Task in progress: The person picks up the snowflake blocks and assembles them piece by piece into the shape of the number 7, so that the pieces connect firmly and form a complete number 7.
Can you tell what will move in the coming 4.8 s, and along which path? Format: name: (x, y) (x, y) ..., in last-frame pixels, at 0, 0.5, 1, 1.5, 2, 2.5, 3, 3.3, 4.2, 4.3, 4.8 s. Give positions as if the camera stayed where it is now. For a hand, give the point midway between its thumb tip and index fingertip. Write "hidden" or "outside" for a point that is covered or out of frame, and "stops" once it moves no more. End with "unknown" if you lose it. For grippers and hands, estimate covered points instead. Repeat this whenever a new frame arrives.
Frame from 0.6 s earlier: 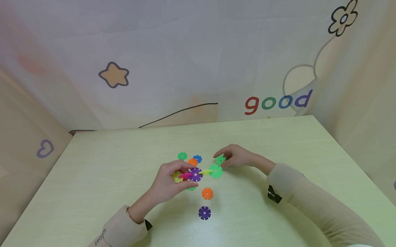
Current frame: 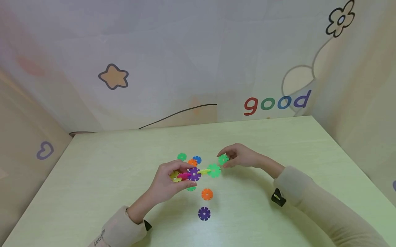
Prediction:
green snowflake block: (223, 159) (226, 158) (228, 160) (228, 162) (226, 165) (222, 164) (222, 168) (221, 168) (219, 165) stops
right hand: (221, 159) (223, 158) (223, 160) (224, 162) (221, 165) (221, 162) (222, 169) (221, 169) (220, 164) stops

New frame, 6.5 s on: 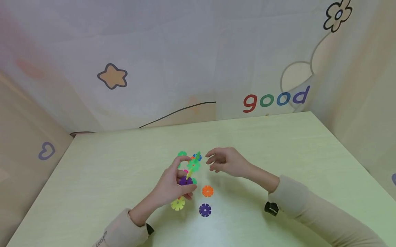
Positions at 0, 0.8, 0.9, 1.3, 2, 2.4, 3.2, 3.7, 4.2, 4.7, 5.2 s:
green snowflake block: (198, 156) (192, 152) (192, 151) (190, 153) (188, 154) (189, 154) (192, 154) (194, 155) (194, 155) (191, 154) (184, 152)
orange snowflake block: (208, 191) (208, 191) (207, 191) (209, 190) (214, 179) (212, 164) (207, 156) (205, 155) (204, 156) (201, 156) (194, 152)
left hand: (197, 169) (194, 164) (194, 163) (192, 162) (190, 154) (191, 153) (194, 154) (197, 155) (198, 155) (193, 154) (188, 151)
right hand: (209, 161) (210, 186) (209, 187) (211, 187) (216, 175) (215, 163) (210, 157) (208, 156) (206, 157) (207, 158) (213, 170)

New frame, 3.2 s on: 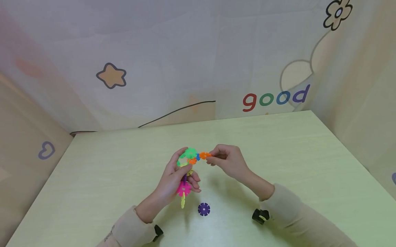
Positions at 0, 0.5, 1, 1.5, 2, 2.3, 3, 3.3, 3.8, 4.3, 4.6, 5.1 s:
multicolored snowflake block assembly: (186, 178) (187, 179) (187, 180) (184, 180) (179, 177) (178, 175) (177, 174) (177, 174) (178, 174) (180, 177) (181, 177) (183, 180)
green snowflake block: (191, 153) (193, 154) (193, 154) (190, 154) (183, 152) (181, 150) (181, 150) (180, 149) (180, 149) (184, 151) (185, 155) (185, 155)
orange snowflake block: (205, 156) (203, 155) (202, 156) (199, 155) (193, 152) (191, 150) (190, 149) (190, 149) (189, 148) (193, 152) (195, 155) (195, 155)
purple snowflake block: (204, 209) (204, 209) (204, 209) (204, 209) (204, 209) (204, 209) (204, 209) (204, 209) (206, 208) (209, 197) (210, 181) (211, 161)
left hand: (193, 153) (195, 154) (196, 154) (192, 153) (187, 151) (185, 149) (185, 149) (185, 148) (184, 149) (188, 151) (188, 153) (188, 155)
right hand: (209, 157) (207, 156) (205, 157) (206, 158) (212, 169) (211, 179) (208, 199) (205, 202) (207, 204) (209, 191) (210, 178) (211, 158)

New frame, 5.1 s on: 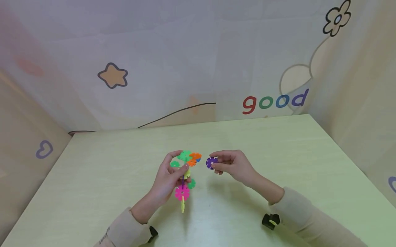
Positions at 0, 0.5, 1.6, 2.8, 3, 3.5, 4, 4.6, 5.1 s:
multicolored snowflake block assembly: (183, 181) (185, 182) (188, 183) (189, 184) (187, 183) (188, 186) (186, 189) (181, 189) (181, 188)
green snowflake block: (186, 156) (187, 156) (189, 157) (188, 156) (187, 156) (188, 158) (186, 162) (182, 163) (181, 163)
purple snowflake block: (212, 163) (212, 159) (208, 155) (207, 156) (206, 155) (207, 157) (205, 160) (202, 161) (201, 160)
right hand: (212, 159) (213, 156) (209, 152) (207, 152) (206, 151) (207, 152) (205, 154) (206, 149) (199, 150)

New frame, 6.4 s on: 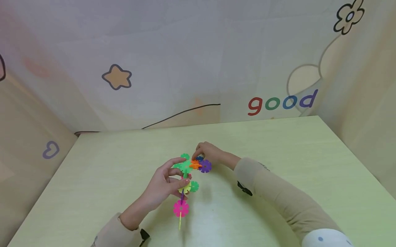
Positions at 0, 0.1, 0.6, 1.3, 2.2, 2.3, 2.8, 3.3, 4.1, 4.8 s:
orange snowflake block: hidden hidden (194, 160) (203, 155) (214, 156) (215, 157) (216, 162) (216, 162) (215, 165) (213, 167)
right hand: (198, 158) (198, 158) (199, 156) (203, 152) (213, 154) (214, 155) (216, 159) (216, 160) (214, 166) (212, 169)

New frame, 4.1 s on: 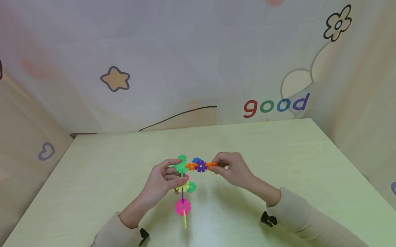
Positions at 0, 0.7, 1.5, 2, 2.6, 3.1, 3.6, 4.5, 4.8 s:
blue snowflake block: (197, 161) (197, 161) (197, 161) (197, 161) (197, 161) (197, 161) (199, 156) (211, 154) (216, 156)
right hand: (211, 166) (210, 169) (211, 162) (206, 154) (200, 156) (200, 159) (201, 155) (210, 153) (214, 154)

